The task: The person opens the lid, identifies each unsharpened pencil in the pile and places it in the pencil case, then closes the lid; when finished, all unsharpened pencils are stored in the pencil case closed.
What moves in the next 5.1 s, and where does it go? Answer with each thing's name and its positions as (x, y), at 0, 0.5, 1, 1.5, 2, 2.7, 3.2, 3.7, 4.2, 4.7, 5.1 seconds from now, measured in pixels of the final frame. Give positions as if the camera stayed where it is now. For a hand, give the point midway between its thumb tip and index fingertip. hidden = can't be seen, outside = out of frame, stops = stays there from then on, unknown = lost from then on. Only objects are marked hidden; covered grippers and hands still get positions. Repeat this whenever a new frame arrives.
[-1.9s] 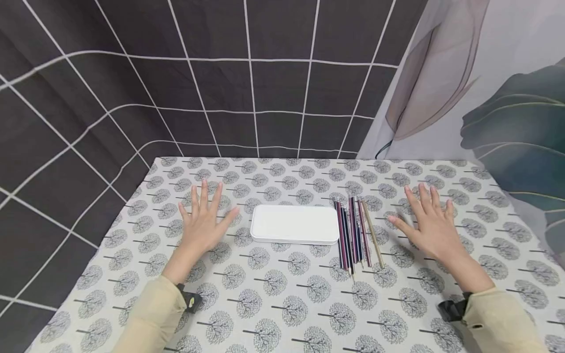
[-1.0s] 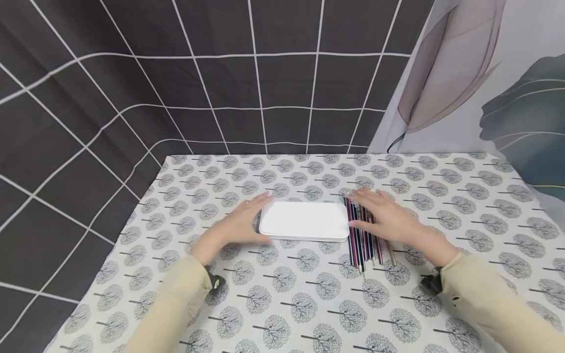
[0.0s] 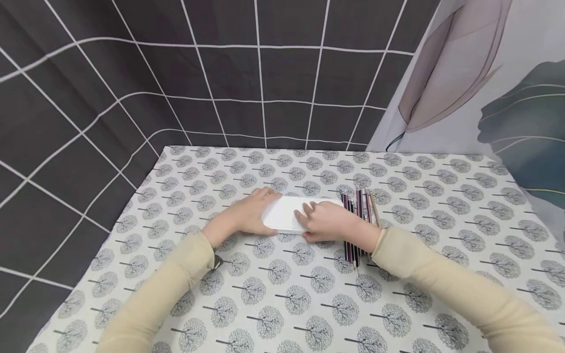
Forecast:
white pencil case lid: (301, 213) (302, 211) (303, 211) (304, 211) (303, 211) (304, 209) (296, 210) (300, 189) (303, 179) stops
left hand: (283, 213) (282, 213) (283, 213) (283, 213) (282, 213) (283, 213) (278, 212) (266, 206) (269, 211) stops
right hand: (302, 223) (301, 225) (300, 232) (298, 224) (296, 225) (297, 225) (313, 221) (324, 185) (332, 169) (344, 176) (352, 198)

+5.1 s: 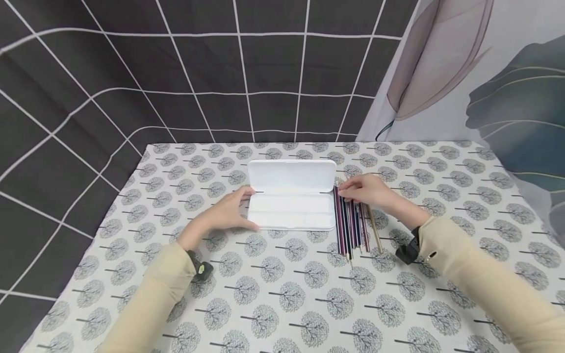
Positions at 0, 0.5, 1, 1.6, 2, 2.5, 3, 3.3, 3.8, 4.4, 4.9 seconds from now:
dark blue striped pencil: (336, 221) (336, 220) (336, 220) (340, 200) (341, 173) (330, 178) (320, 183) (304, 189) (291, 207) stops
right hand: (343, 191) (340, 200) (340, 198) (347, 179) (350, 162) (335, 169) (324, 187) (313, 194) (303, 209) (328, 204) (349, 206)

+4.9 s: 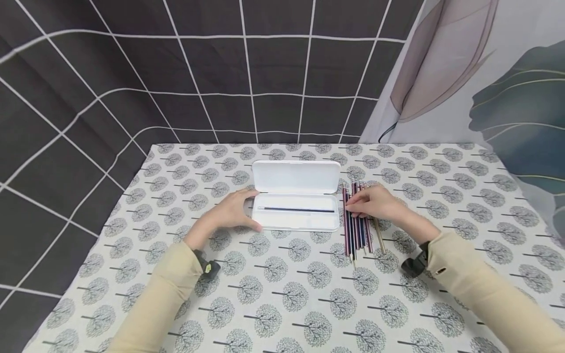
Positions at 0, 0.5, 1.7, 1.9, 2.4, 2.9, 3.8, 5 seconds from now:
red striped pencil: (345, 222) (343, 220) (352, 173) (347, 173) (315, 187) (295, 202) (296, 208) (296, 209)
right hand: (352, 207) (348, 206) (358, 162) (350, 166) (319, 191) (307, 208) (317, 206) (358, 210)

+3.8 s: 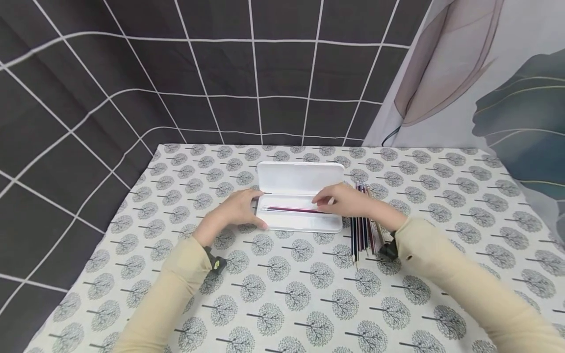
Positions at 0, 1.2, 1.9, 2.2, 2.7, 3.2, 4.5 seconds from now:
red striped pencil: (360, 219) (360, 219) (353, 218) (356, 209) (354, 174) (328, 178) (301, 206)
right hand: (320, 207) (362, 212) (355, 215) (358, 206) (356, 172) (329, 183) (316, 207)

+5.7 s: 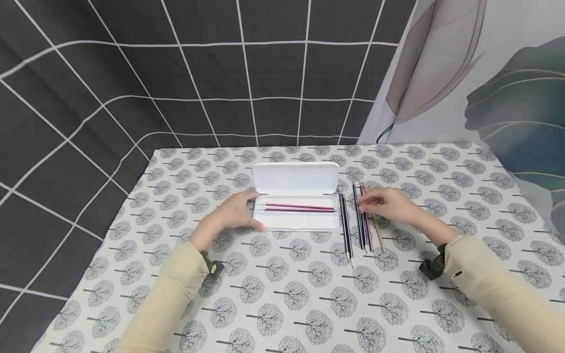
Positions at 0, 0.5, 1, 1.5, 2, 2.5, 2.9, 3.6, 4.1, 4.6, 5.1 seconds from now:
dark blue striped pencil: (358, 217) (358, 217) (359, 216) (358, 213) (361, 195) (344, 166) (332, 174) (297, 191) (297, 202) stops
right hand: (364, 206) (358, 196) (358, 193) (359, 196) (361, 174) (353, 154) (335, 165) (309, 198) (312, 204) (313, 203) (345, 197)

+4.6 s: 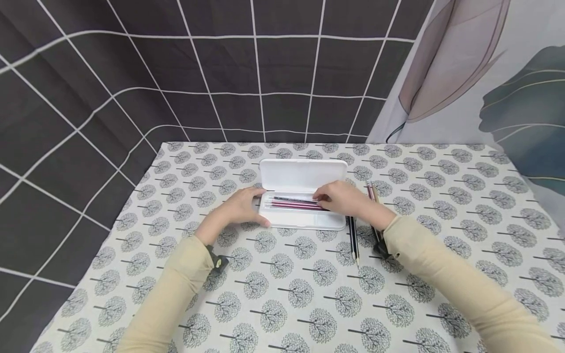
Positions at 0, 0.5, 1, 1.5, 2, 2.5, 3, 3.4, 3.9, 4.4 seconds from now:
red striped pencil: (378, 218) (378, 218) (378, 218) (378, 218) (376, 216) (374, 210) (355, 167) (327, 169) (305, 191) (301, 201)
right hand: (320, 202) (353, 196) (380, 203) (378, 201) (376, 205) (374, 194) (362, 155) (331, 163) (306, 194) (306, 206)

